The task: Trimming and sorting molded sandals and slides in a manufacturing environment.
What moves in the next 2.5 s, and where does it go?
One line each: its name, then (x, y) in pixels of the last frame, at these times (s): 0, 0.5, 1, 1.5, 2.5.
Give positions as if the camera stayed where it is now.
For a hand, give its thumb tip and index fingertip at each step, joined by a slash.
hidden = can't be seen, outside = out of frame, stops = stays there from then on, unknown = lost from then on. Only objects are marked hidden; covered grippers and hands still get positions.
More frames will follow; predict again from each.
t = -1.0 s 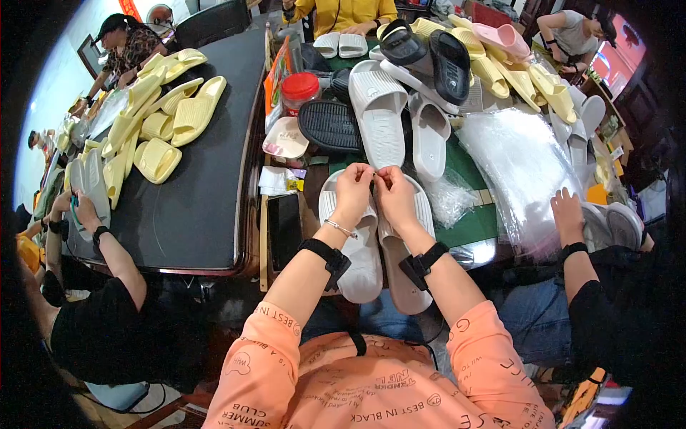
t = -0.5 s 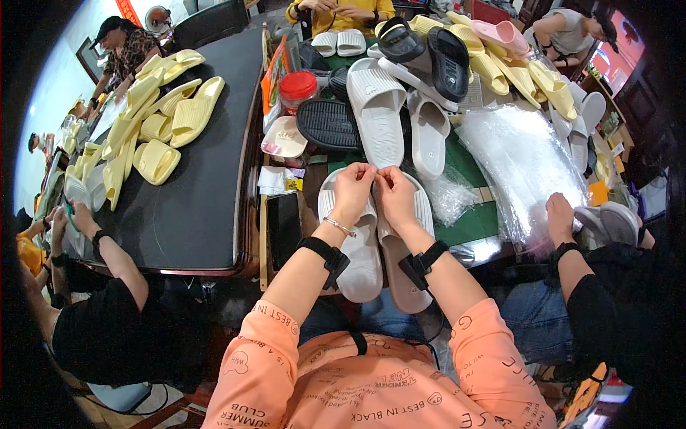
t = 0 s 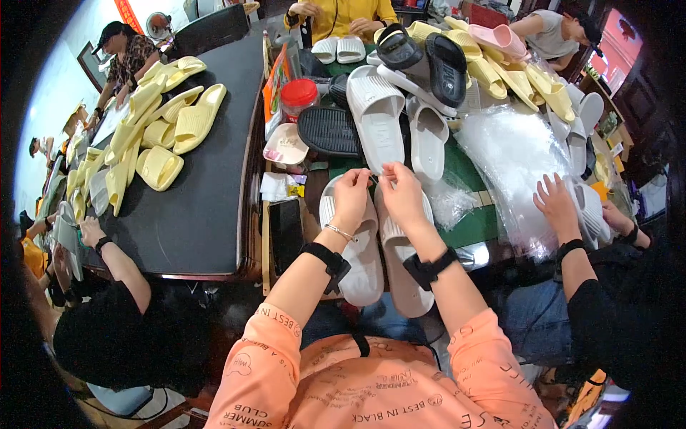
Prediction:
pair of light grey slides: (378, 240) (375, 241) (384, 209) (384, 195) (436, 24)
left hand: (367, 171)/(372, 175) (352, 174)/(354, 172) (323, 199)/(318, 187) (332, 204)/(327, 184) (174, 157)/(169, 154)
right hand: (387, 176)/(388, 175) (365, 258)/(371, 228) (374, 250)/(385, 216) (390, 221)/(396, 202) (434, 23)/(442, 15)

